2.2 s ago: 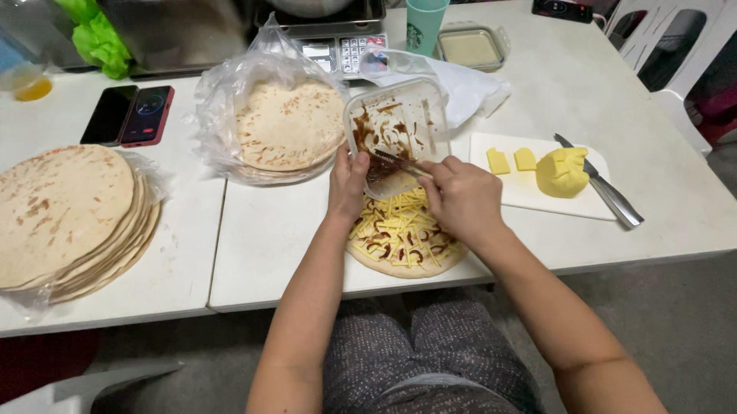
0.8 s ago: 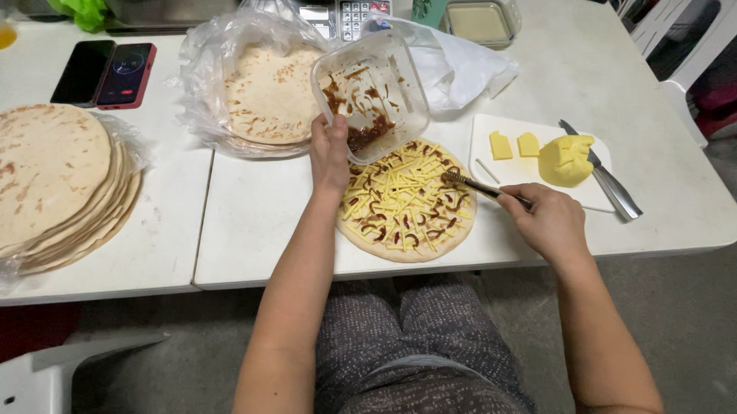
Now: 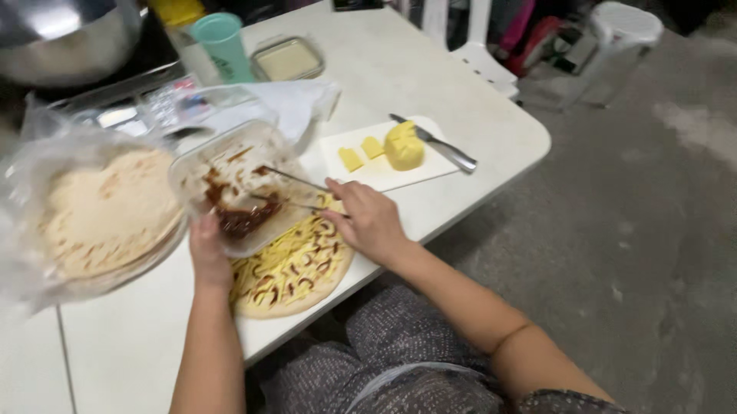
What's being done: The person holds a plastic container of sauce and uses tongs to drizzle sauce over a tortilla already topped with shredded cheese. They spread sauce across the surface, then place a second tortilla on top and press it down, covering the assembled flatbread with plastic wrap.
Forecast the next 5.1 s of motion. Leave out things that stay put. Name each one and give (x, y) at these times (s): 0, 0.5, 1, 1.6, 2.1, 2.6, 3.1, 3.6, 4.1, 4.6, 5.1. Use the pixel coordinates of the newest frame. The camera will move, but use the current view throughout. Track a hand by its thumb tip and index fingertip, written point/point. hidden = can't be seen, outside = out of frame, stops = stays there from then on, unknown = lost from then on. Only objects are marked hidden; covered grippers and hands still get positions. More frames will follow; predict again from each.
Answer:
clear plastic sauce container: (238, 186) (255, 182) (281, 174) (278, 173) (272, 169) (171, 167) (176, 167) (184, 163) (184, 163) (185, 164) (192, 164)
metal tongs: (302, 193) (310, 176) (287, 177) (276, 180) (279, 178) (342, 192) (340, 195) (344, 186) (344, 191) (341, 195) (340, 185)
left hand: (209, 213)/(209, 189) (243, 216)/(229, 195) (266, 219)/(249, 193) (258, 217)/(248, 190) (253, 212)/(246, 193) (167, 204)/(169, 205) (167, 206)/(176, 204) (173, 204)/(179, 201) (171, 204)/(179, 200) (171, 204)/(180, 200) (177, 202)/(181, 204)
right hand: (322, 213)/(329, 178) (329, 195)/(335, 169) (306, 189)/(312, 173) (294, 191)/(297, 176) (299, 187)/(301, 173) (361, 196)/(364, 186) (355, 201)/(362, 191) (357, 193)/(364, 184) (357, 195)/(364, 189) (354, 200)/(362, 191) (355, 191)/(362, 180)

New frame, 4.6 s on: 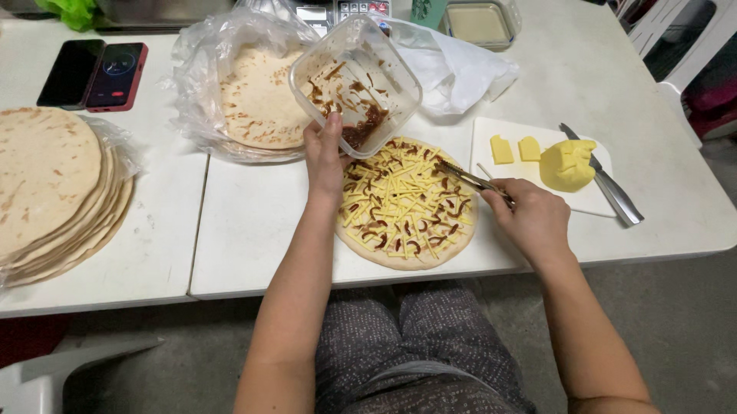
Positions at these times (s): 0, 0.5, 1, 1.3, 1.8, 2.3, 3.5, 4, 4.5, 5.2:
clear plastic sauce container: (355, 86) (358, 89) (393, 105) (396, 113) (405, 125) (402, 120) (331, 90) (395, 114) (411, 121) (411, 122)
metal tongs: (474, 182) (482, 172) (496, 163) (465, 159) (421, 142) (419, 144) (473, 169) (457, 144) (435, 142) (433, 136)
left hand: (332, 118)/(329, 116) (336, 118)/(326, 120) (371, 145)/(351, 109) (381, 166)/(352, 124) (384, 175)/(357, 126) (386, 172)/(359, 128) (325, 135)/(311, 122) (376, 165)/(352, 126) (386, 175)/(360, 130) (388, 175)/(361, 130)
right hand: (487, 193)/(497, 188) (496, 186)/(505, 178) (511, 190)/(518, 169) (486, 174)/(490, 161) (440, 153)/(446, 141) (441, 156)/(446, 145) (488, 178)/(495, 167) (479, 157)/(483, 141) (451, 152)/(453, 134) (451, 147)/(452, 132)

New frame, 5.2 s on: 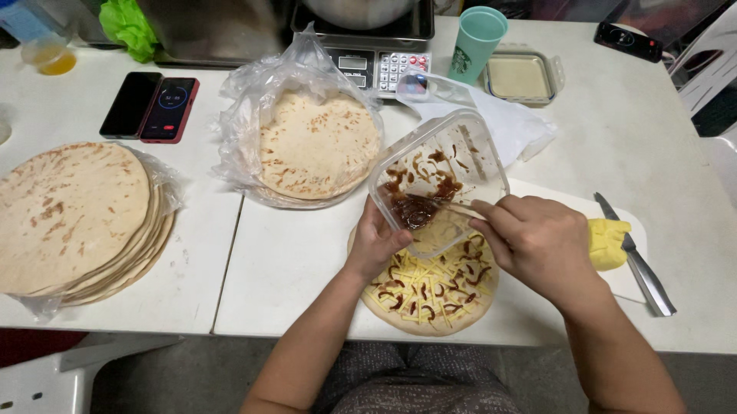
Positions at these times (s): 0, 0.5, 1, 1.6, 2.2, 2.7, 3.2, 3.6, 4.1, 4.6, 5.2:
clear plastic sauce container: (439, 182) (438, 183) (409, 162) (366, 143) (367, 144) (432, 185) (442, 209) (443, 208) (441, 205) (443, 204) (396, 166)
metal tongs: (458, 208) (448, 215) (493, 208) (483, 226) (494, 223) (489, 217) (464, 211) (482, 206) (466, 212) (456, 212) (512, 219)
left hand: (409, 236)/(388, 179) (407, 236)/(387, 181) (392, 208)/(367, 173) (354, 189)/(346, 170) (354, 189)/(346, 168) (395, 228)/(390, 178) (395, 203)/(403, 200) (399, 211)/(396, 194) (400, 214)/(391, 190) (405, 214)/(390, 189) (367, 187)/(341, 176)
right hand: (474, 222)/(478, 207) (469, 229)/(474, 215) (518, 222)/(522, 207) (496, 239)/(504, 233) (509, 240)/(515, 230) (507, 237)/(515, 218) (473, 222)/(475, 202) (509, 231)/(515, 212) (487, 228)/(494, 218) (473, 223)/(479, 218) (538, 235)/(544, 224)

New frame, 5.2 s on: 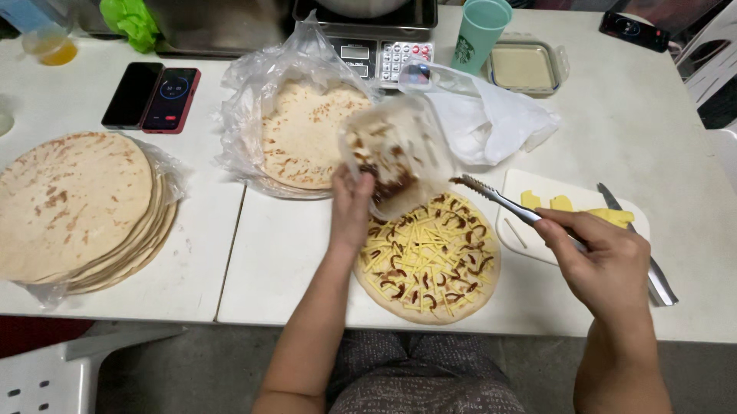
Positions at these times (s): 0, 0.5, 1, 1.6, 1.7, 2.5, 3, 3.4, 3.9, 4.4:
clear plastic sauce container: (397, 155) (364, 136) (369, 139) (423, 170) (428, 175) (423, 168) (369, 137) (370, 137) (421, 169) (432, 179)
metal tongs: (514, 208) (468, 232) (473, 228) (475, 199) (461, 197) (470, 185) (457, 239) (459, 232) (479, 205) (444, 195)
left hand: (369, 176)/(343, 166) (337, 172)/(321, 158) (341, 173)/(325, 159) (386, 194)/(372, 163) (390, 197)/(378, 166) (388, 190)/(372, 165) (342, 173)/(326, 160) (344, 173)/(328, 161) (381, 194)/(370, 165) (393, 199)/(382, 169)
right hand: (540, 224)/(546, 213) (485, 241)/(488, 238) (491, 239)/(494, 236) (497, 212)/(502, 202) (480, 209)/(486, 200) (496, 200)/(502, 191) (472, 248)/(477, 243) (472, 243)/(480, 237) (500, 221)/(506, 208) (460, 205)/(466, 197)

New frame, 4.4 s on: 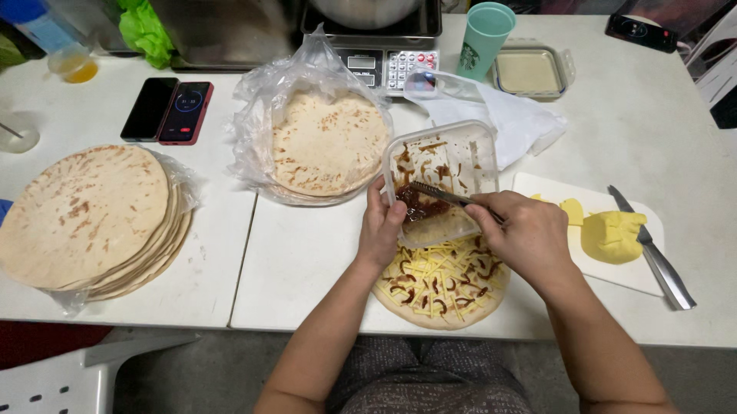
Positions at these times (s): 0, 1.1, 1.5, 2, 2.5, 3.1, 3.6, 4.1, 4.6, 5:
clear plastic sauce container: (440, 184) (371, 142) (371, 141) (409, 160) (438, 183) (432, 179) (382, 148) (382, 147) (435, 182) (441, 185)
metal tongs: (453, 199) (448, 251) (457, 247) (499, 226) (451, 212) (475, 214) (457, 265) (467, 256) (465, 214) (451, 209)
left hand: (402, 204)/(390, 175) (343, 177)/(333, 170) (343, 178)/(334, 169) (376, 190)/(359, 168) (401, 204)/(389, 175) (398, 197)/(380, 172) (352, 180)/(337, 167) (353, 180)/(335, 168) (399, 203)/(385, 174) (406, 204)/(388, 176)
right hand: (468, 209)/(474, 201) (466, 261)/(470, 255) (474, 259)/(480, 250) (523, 240)/(522, 230) (469, 228)/(477, 215) (496, 225)/(499, 215) (475, 275)/(479, 267) (487, 270)/(491, 257) (480, 229)/(486, 218) (468, 219)/(475, 213)

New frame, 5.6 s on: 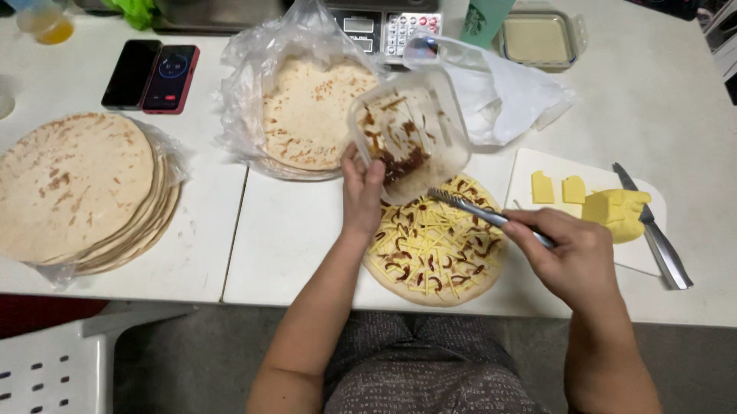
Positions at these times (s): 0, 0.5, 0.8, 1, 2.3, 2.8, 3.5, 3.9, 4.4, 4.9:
clear plastic sauce container: (409, 133) (397, 128) (397, 128) (412, 135) (435, 153) (430, 150) (400, 130) (401, 131) (437, 158) (439, 159)
metal tongs: (484, 214) (460, 252) (474, 247) (514, 217) (445, 192) (474, 199) (457, 252) (489, 232) (476, 198) (454, 184)
left hand: (379, 163)/(357, 143) (366, 158)/(348, 141) (366, 158)/(348, 142) (377, 166)/(362, 145) (399, 176)/(379, 148) (395, 171)/(372, 145) (368, 159)/(349, 139) (370, 161)/(351, 140) (398, 183)/(380, 146) (401, 184)/(383, 146)
right hand: (507, 226)/(510, 215) (476, 265)/(480, 256) (495, 260)/(498, 244) (537, 237)/(539, 223) (466, 206)/(472, 194) (499, 211)/(502, 198) (473, 265)/(476, 254) (516, 248)/(518, 232) (485, 214)/(493, 194) (473, 198)/(478, 188)

